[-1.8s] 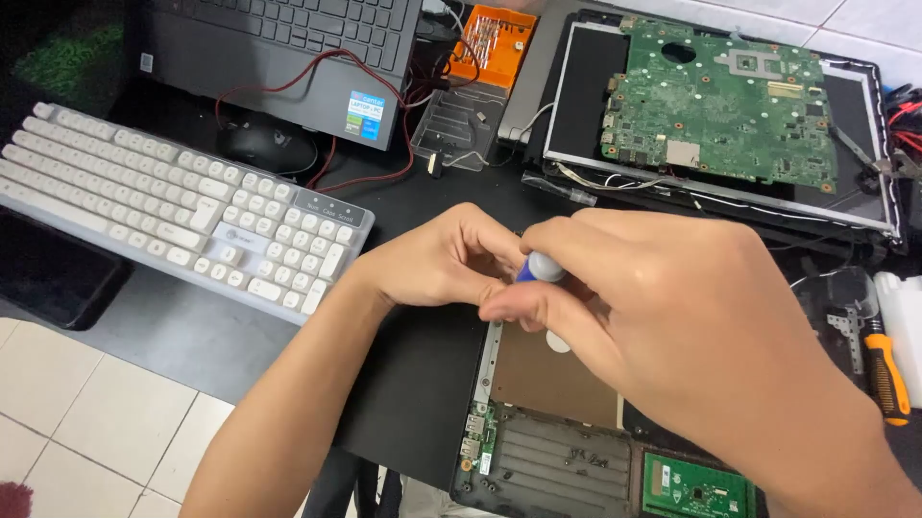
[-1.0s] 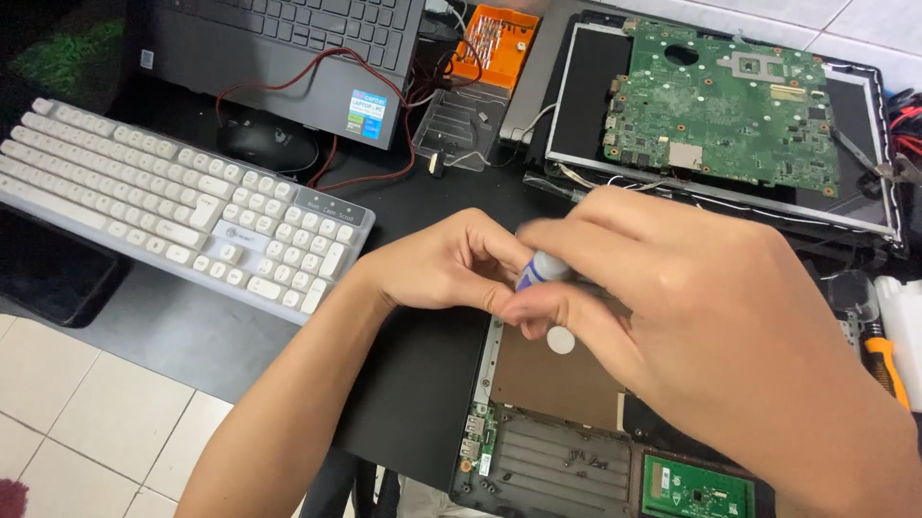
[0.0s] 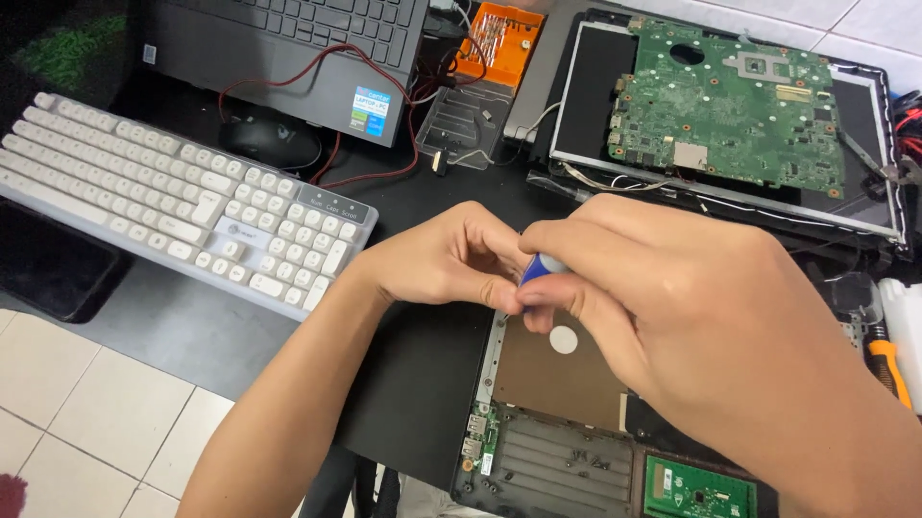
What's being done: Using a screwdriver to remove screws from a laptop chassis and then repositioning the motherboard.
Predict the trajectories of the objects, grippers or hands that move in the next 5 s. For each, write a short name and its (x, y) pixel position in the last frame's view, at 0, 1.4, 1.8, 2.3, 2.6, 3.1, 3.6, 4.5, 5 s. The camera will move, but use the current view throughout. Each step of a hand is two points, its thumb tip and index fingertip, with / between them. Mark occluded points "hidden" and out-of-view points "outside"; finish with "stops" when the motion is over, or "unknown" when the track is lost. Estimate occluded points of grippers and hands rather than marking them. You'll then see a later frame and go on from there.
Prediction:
blue and grey screwdriver: (536, 270) (541, 262) (533, 265) (539, 255) (547, 256) (545, 257) (539, 258) (479, 137) (482, 139)
left hand: (521, 311)/(547, 312) (531, 318)/(545, 313) (521, 310)/(551, 305) (531, 306)/(542, 312) (524, 309)/(553, 287) (529, 321)/(550, 297) (520, 297)/(551, 284) (487, 143)/(510, 155) (492, 146)/(512, 160)
right hand: (554, 276)/(559, 305) (513, 278)/(568, 292) (561, 252)/(528, 262) (541, 259)/(521, 252) (522, 270)/(579, 294) (501, 278)/(598, 290) (507, 323)/(550, 233) (526, 470)/(540, 489) (552, 471)/(526, 485)

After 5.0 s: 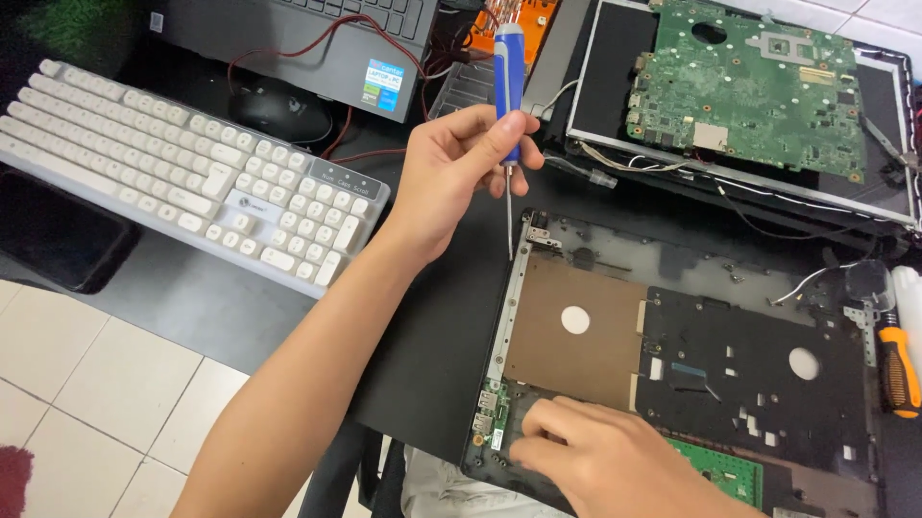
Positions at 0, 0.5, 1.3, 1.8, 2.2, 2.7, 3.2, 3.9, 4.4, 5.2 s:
right hand: (564, 451)/(538, 464) (527, 460)/(545, 466) (510, 354)/(519, 367) (543, 359)/(514, 367) (547, 362)/(510, 367) (547, 369)/(508, 364) (542, 379)/(506, 364) (533, 379)/(508, 360) (544, 377)/(508, 362) (537, 373)/(506, 364)

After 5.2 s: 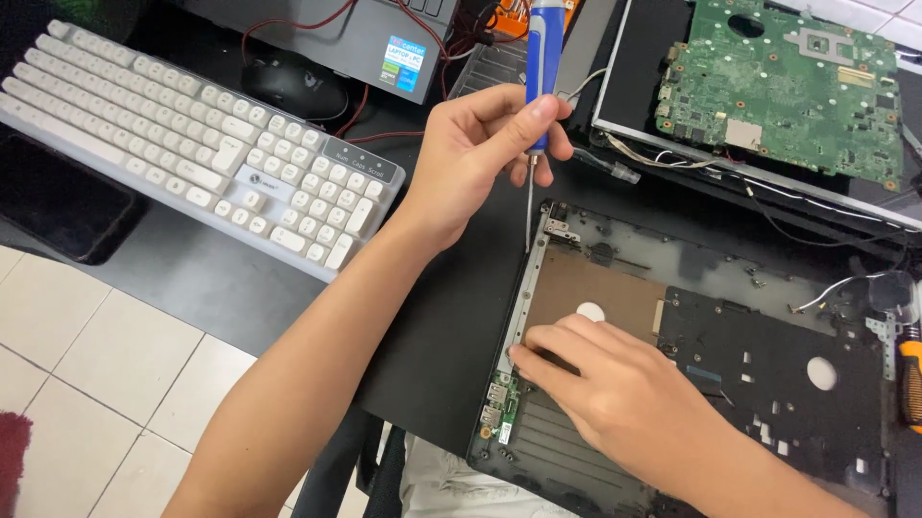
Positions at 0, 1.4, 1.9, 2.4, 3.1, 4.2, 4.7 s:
blue and grey screwdriver: (542, 98) (547, 100) (544, 287) (540, 308) (545, 310) (546, 341) (558, 346)
left hand: (551, 108)/(568, 123) (551, 109)/(579, 117) (530, 315)/(567, 317) (526, 326)/(552, 345) (530, 326)/(556, 345) (536, 361)/(551, 369) (542, 355)/(545, 366)
right hand: (552, 367)/(521, 357) (570, 350)/(561, 316) (595, 276)/(567, 171) (566, 304)/(516, 252) (571, 307)/(526, 253) (547, 352)/(520, 292) (558, 373)/(530, 298)

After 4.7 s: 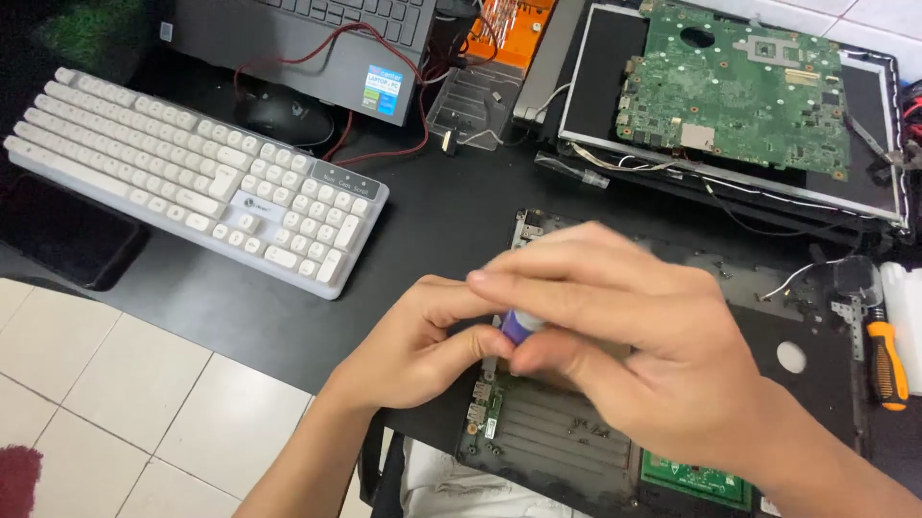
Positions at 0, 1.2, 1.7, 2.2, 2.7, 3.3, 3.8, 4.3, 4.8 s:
left hand: (506, 339)/(515, 353) (498, 341)/(513, 350) (503, 333)/(522, 354) (514, 344)/(523, 337) (503, 355)/(519, 309) (506, 352)/(520, 313) (514, 347)/(522, 356) (512, 341)/(507, 360) (520, 350)/(527, 341)
right hand: (511, 349)/(483, 285) (532, 310)/(476, 310) (530, 311)/(470, 302) (511, 343)/(488, 280) (516, 355)/(508, 321) (523, 345)/(498, 309) (544, 312)/(486, 300) (504, 349)/(491, 278) (514, 346)/(504, 301)

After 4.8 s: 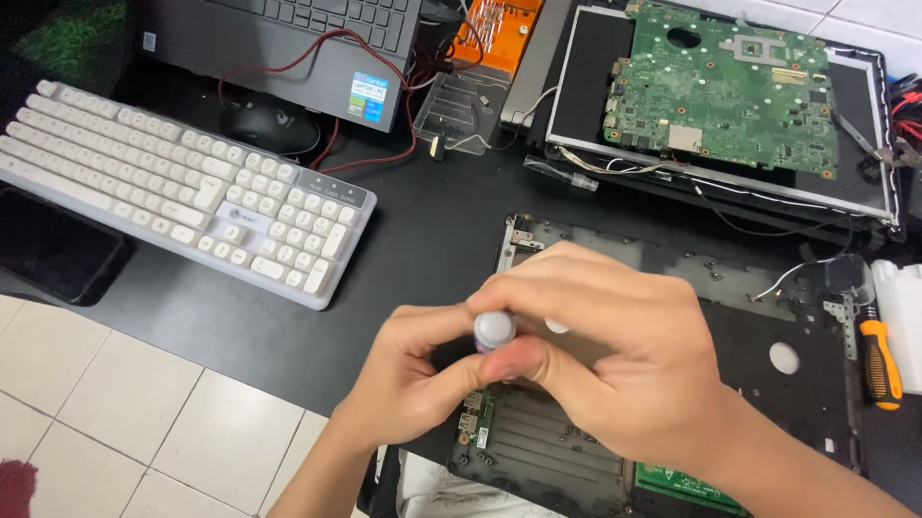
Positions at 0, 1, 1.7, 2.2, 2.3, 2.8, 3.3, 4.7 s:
blue and grey screwdriver: (491, 335) (494, 341) (490, 333) (493, 355) (493, 352) (501, 336) (505, 339) (502, 358)
left hand: (504, 360)/(513, 350) (496, 365)/(504, 376) (497, 358)/(530, 357) (493, 367)/(503, 372) (501, 363)/(526, 350) (495, 357)/(531, 364) (505, 370)/(522, 348) (504, 379)/(473, 395)
right hand: (492, 361)/(484, 313) (517, 331)/(467, 310) (521, 315)/(470, 301) (530, 319)/(457, 349) (517, 312)/(460, 336) (532, 327)/(464, 297) (476, 383)/(506, 327) (509, 421)/(527, 353)

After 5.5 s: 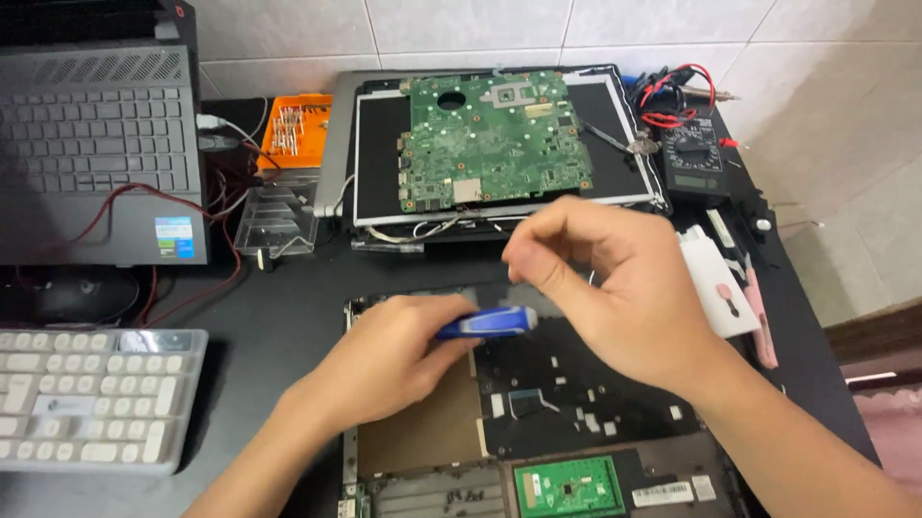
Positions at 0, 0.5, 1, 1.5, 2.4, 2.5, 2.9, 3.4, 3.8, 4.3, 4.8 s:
blue and grey screwdriver: (475, 325) (488, 329) (489, 331) (488, 341) (487, 337) (485, 335) (479, 340) (471, 313) (472, 318) (467, 310) (478, 308)
green laptop motherboard: (493, 140) (493, 140) (493, 140) (493, 140) (493, 140) (493, 140) (493, 140) (493, 140) (492, 149) (492, 140) (509, 130)
left hand: (476, 341)/(472, 336) (488, 342)/(489, 327) (487, 342)/(487, 329) (485, 351)/(485, 339) (483, 348)/(480, 337) (483, 348)/(481, 336) (476, 351)/(476, 335) (466, 327)/(466, 309) (467, 333)/(465, 315) (462, 326)/(462, 298) (461, 320)/(468, 296)
right hand: (514, 251)/(512, 269) (490, 293)/(498, 356) unknown

